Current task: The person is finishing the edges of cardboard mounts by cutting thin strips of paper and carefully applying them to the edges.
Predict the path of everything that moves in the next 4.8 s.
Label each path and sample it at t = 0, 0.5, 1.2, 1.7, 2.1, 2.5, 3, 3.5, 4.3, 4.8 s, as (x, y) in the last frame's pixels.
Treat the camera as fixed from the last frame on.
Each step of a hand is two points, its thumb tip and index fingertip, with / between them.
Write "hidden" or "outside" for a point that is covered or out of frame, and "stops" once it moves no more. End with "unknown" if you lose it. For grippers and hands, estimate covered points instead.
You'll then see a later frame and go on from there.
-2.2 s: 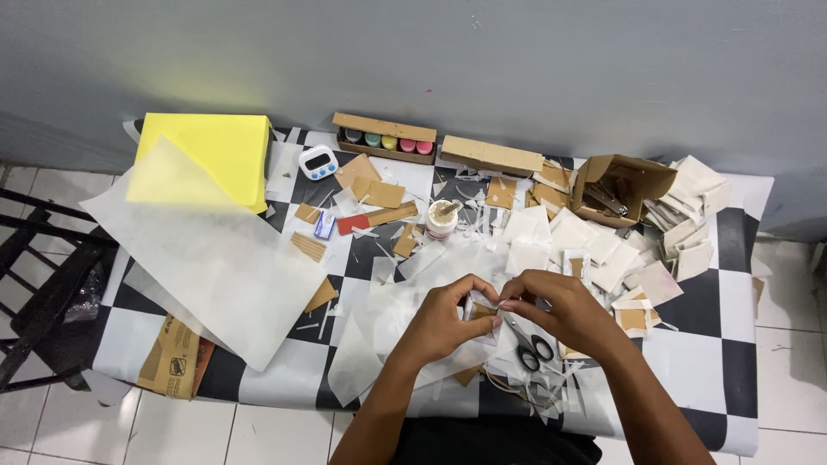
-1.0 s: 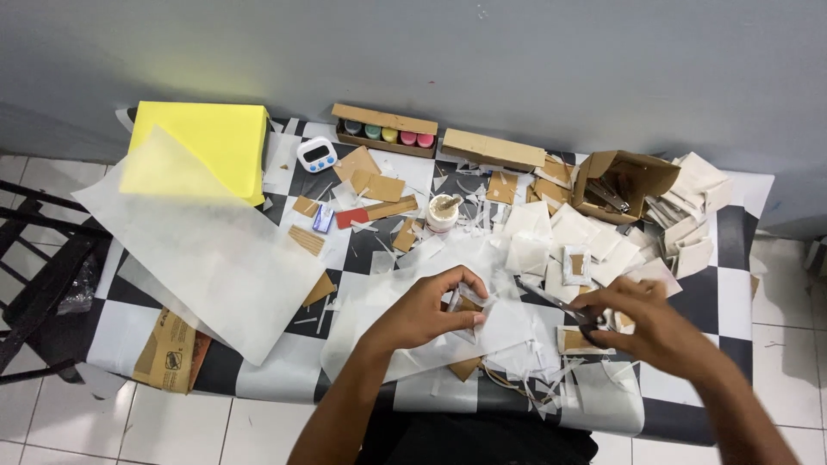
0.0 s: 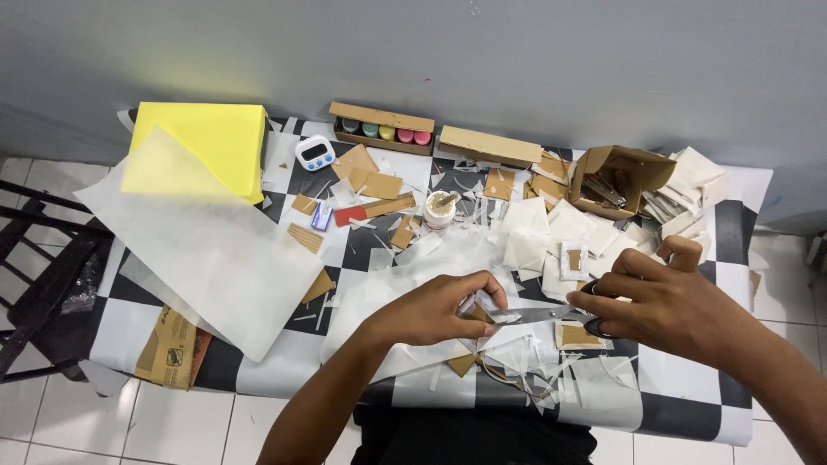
small paper-edged cardboard mount: (477, 310) (478, 309) (477, 306) (475, 302) (475, 295) (449, 272) (486, 283) stops
black-handled scissors: (562, 313) (560, 313) (555, 311) (551, 309) (544, 306) (533, 321) (523, 336) stops
left hand: (490, 331)/(501, 311) (491, 330)/(499, 310) (490, 326)/(496, 306) (489, 322)/(494, 303) (485, 315)/(490, 296) (464, 279)/(461, 261) (501, 284)/(493, 268) (483, 280)/(481, 274) (474, 279)/(471, 272) (456, 275)/(465, 269)
right hand: (602, 322)/(577, 295) (601, 314)/(575, 297) (591, 320)/(574, 302) (584, 316)/(565, 299) (579, 318)/(558, 298) (543, 339)/(540, 313) (505, 308)/(504, 298) (502, 292)/(503, 290) (496, 288)/(502, 288) (494, 290)/(504, 286)

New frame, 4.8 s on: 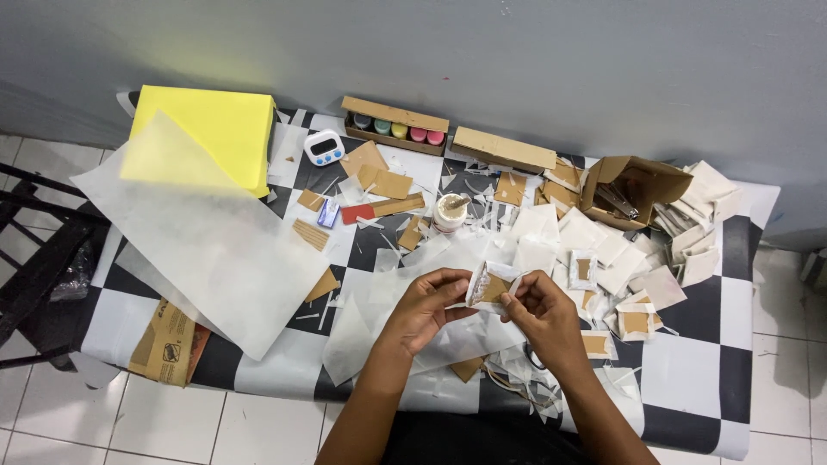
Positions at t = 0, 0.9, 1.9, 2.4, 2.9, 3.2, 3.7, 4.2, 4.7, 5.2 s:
left hand: (467, 282)/(475, 277) (474, 287)/(470, 279) (473, 293)/(475, 276) (471, 295)/(477, 281) (478, 286)/(470, 278) (473, 285)/(471, 272) (478, 295)/(478, 273) (476, 292)/(483, 272) (478, 283)/(473, 268) (475, 281)/(470, 270)
right hand: (504, 299)/(513, 296) (495, 304)/(495, 293) (497, 279)/(499, 272) (518, 267)/(520, 261) (513, 271)/(518, 268) (513, 269)/(519, 266) (516, 269)/(521, 266) (514, 275)/(519, 271) (513, 278)/(521, 267) (505, 272)/(514, 263)

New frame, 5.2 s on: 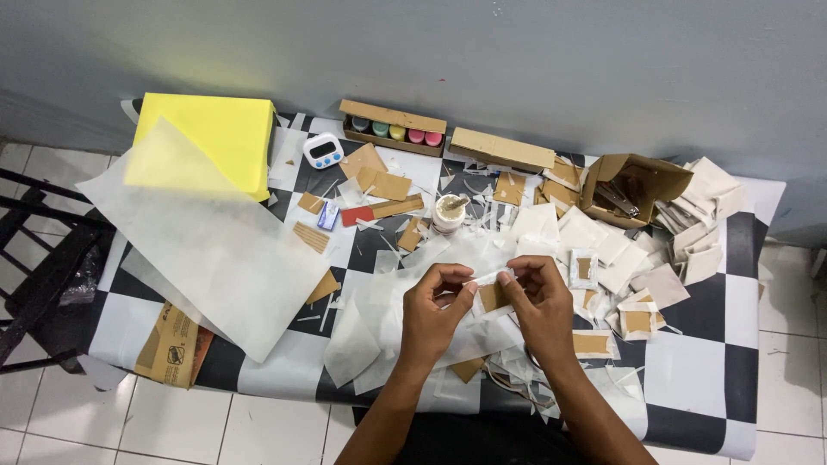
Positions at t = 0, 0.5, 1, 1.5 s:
right hand: (504, 274)/(513, 265) (484, 285)/(509, 268) (491, 281)/(504, 271) (501, 287)/(502, 268)

